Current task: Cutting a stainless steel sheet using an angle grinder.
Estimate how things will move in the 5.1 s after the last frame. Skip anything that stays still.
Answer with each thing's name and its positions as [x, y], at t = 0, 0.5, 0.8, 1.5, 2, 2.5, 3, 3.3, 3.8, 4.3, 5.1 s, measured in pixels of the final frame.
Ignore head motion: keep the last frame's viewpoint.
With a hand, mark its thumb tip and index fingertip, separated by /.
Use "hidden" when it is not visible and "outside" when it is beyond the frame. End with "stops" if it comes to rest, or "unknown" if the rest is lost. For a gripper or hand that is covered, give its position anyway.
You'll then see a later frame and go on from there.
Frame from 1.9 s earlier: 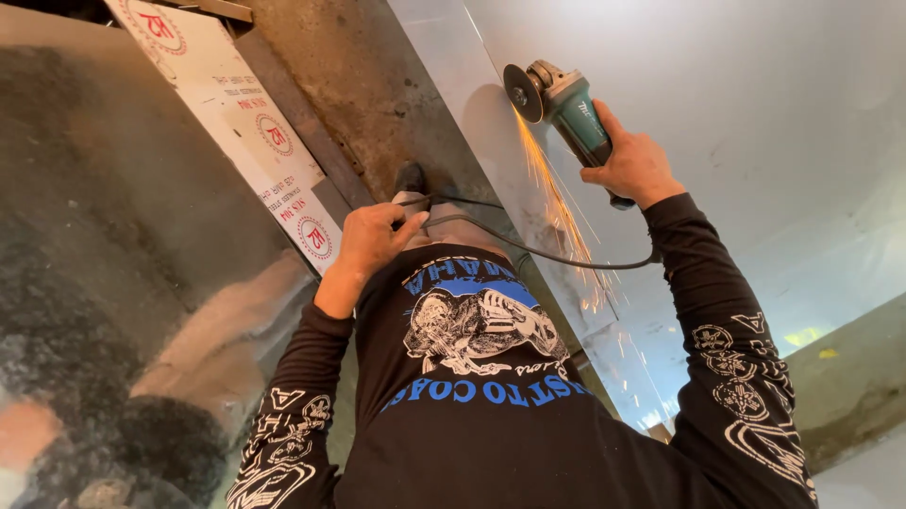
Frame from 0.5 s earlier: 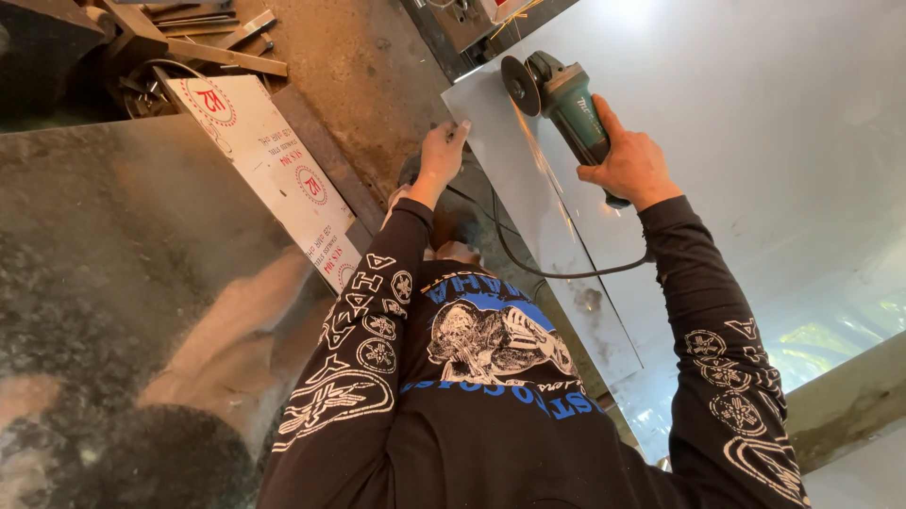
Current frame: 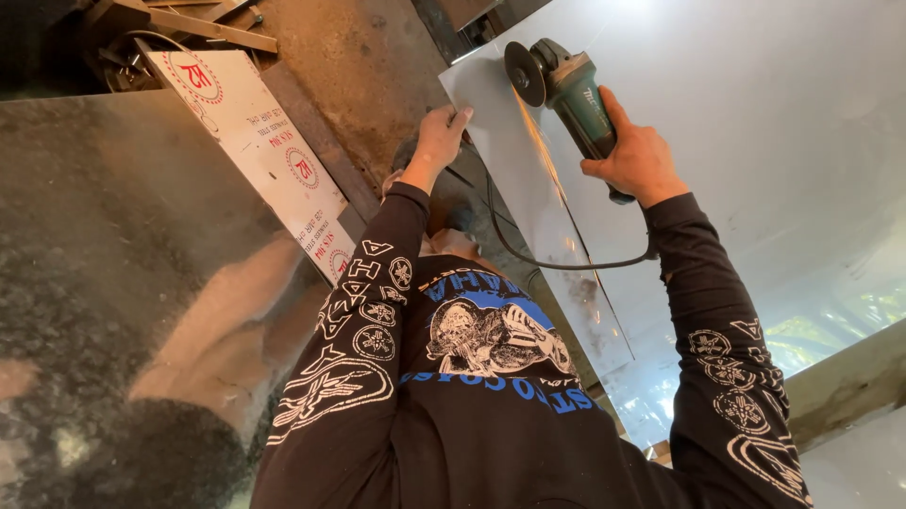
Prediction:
teal corded angle grinder: [572, 99] [570, 94] [568, 88] [565, 76] [560, 78] [585, 122] [614, 195] [617, 204] [608, 194] [606, 187] [602, 183]
left hand: [470, 108]/[465, 127] [471, 116]/[458, 138] [473, 117]/[456, 140] [474, 118]/[455, 139] [471, 119]/[450, 140] [472, 109]/[454, 128] [494, 144]/[473, 160] [493, 148]/[471, 164] [488, 150]/[467, 166] stops
right hand: [588, 167]/[606, 83] [587, 165]/[603, 79] [583, 158]/[602, 71] [578, 152]/[601, 62] [576, 150]/[597, 63] [598, 189]/[617, 109] [623, 253]/[643, 184] [623, 262]/[643, 196] [615, 256]/[634, 187] [612, 249]/[632, 180] [614, 245]/[633, 173]

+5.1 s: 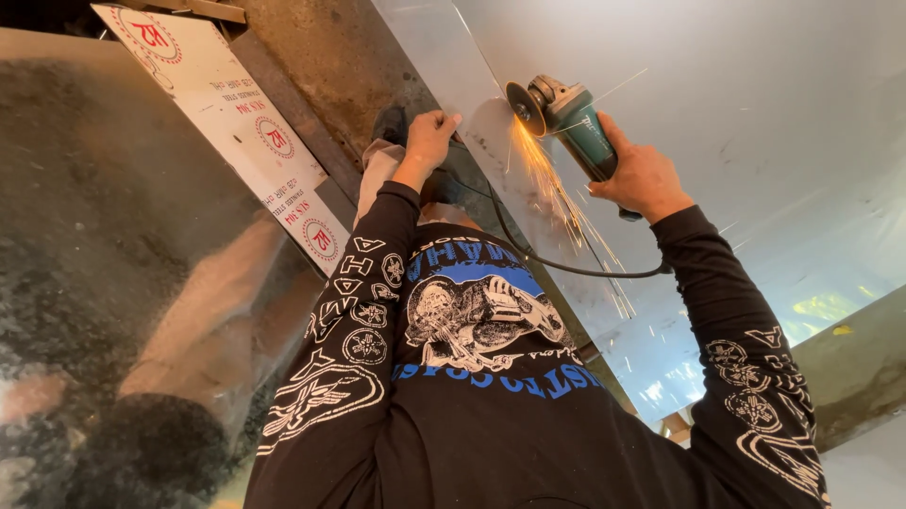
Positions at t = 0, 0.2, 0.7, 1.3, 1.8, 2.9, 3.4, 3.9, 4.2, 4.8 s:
teal corded angle grinder: [575, 124] [571, 119] [563, 105] [620, 161] [625, 167] [563, 103] [559, 97] [560, 101] [557, 91] [551, 84]
left hand: [458, 115]/[441, 135] [459, 116]/[448, 135] [460, 116]/[445, 134] [469, 130]/[450, 136] [467, 120]/[451, 133] [468, 125]/[452, 146] [469, 125]/[456, 147] [471, 127]/[452, 148] [471, 128]/[457, 148] [454, 106]/[444, 128]
right hand: [596, 189]/[606, 108] [589, 185]/[601, 104] [584, 171]/[597, 90] [624, 228]/[653, 153] [626, 233]/[657, 161] [582, 169]/[596, 89] [580, 166]/[591, 83] [582, 169]/[593, 85] [578, 161]/[589, 77] [575, 153]/[584, 68]

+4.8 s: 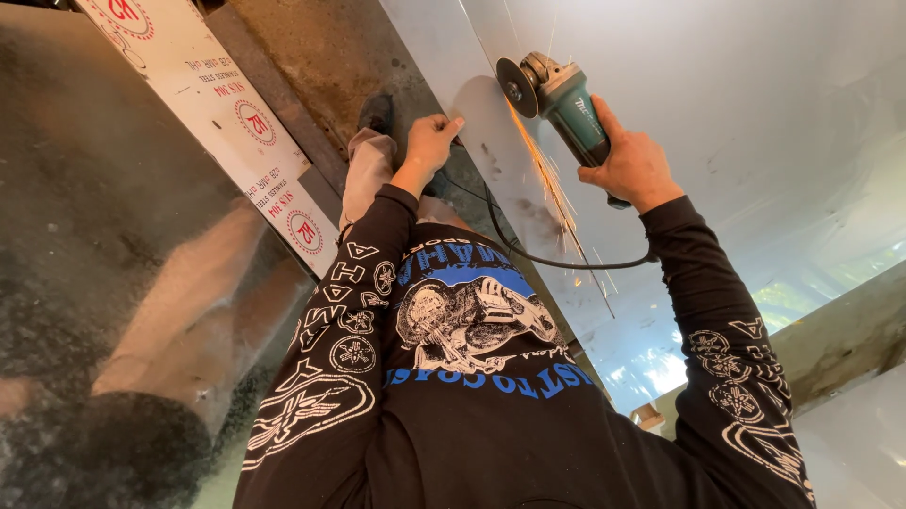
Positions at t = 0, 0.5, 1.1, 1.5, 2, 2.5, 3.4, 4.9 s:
teal corded angle grinder: [565, 106] [567, 112] [561, 102] [545, 70] [561, 95] [560, 99] [556, 82] [555, 75]
right hand: [585, 174]/[598, 92] [586, 180]/[601, 98] [582, 169]/[593, 86] [565, 143]/[579, 54] [582, 166]/[594, 82] [581, 168]/[590, 85] [575, 153]/[588, 67] [577, 147]/[587, 59]

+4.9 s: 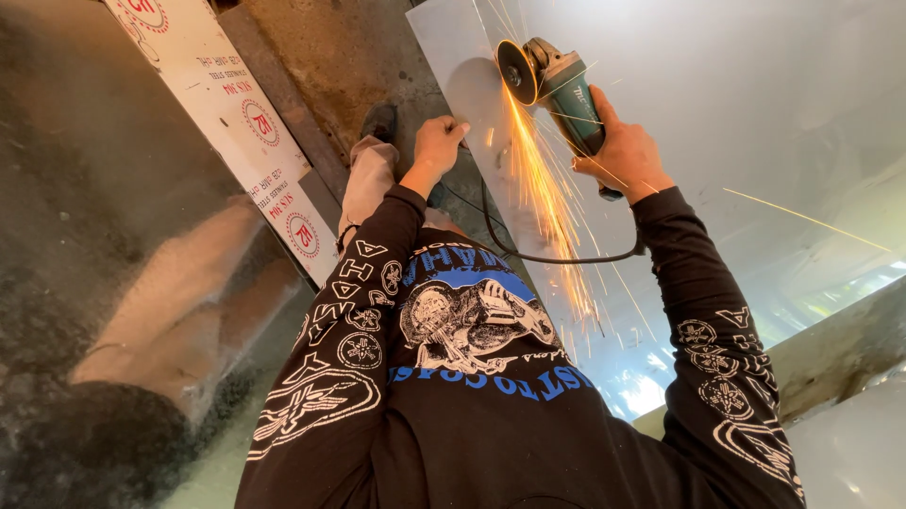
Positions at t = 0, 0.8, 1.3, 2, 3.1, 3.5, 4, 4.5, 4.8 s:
teal corded angle grinder: [563, 95] [552, 73] [561, 91] [554, 75] [557, 89] [556, 85] [555, 79] [546, 62] [543, 55]
right hand: [579, 165]/[595, 82] [566, 143]/[586, 59] [576, 161]/[593, 78] [569, 146]/[588, 60] [574, 161]/[589, 77] [572, 156]/[588, 71] [570, 152]/[586, 65] [563, 133]/[579, 45] [563, 130]/[579, 38]

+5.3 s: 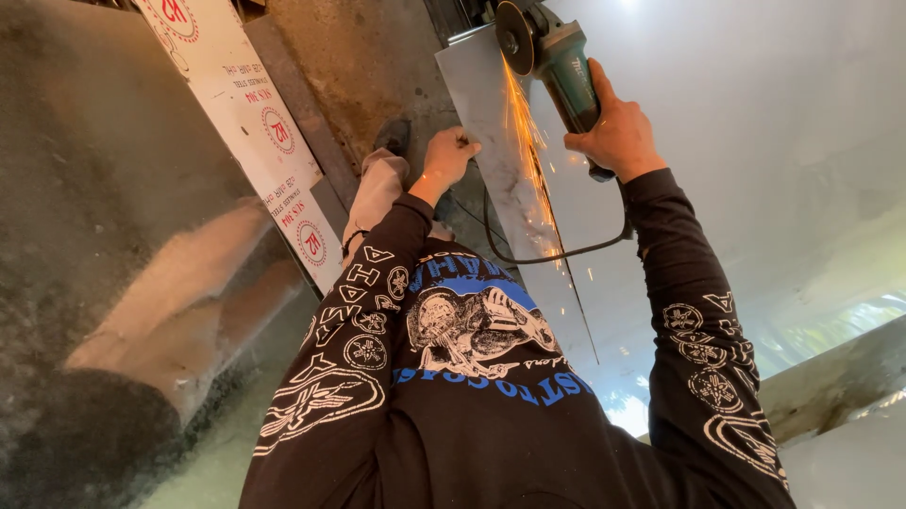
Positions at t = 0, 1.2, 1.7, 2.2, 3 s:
teal corded angle grinder: [561, 66] [561, 66] [561, 65] [560, 60] [598, 148]
right hand: [570, 141]/[596, 55] [569, 141]/[597, 56] [569, 143]/[597, 57] [568, 136]/[596, 48] [584, 214]/[636, 144]

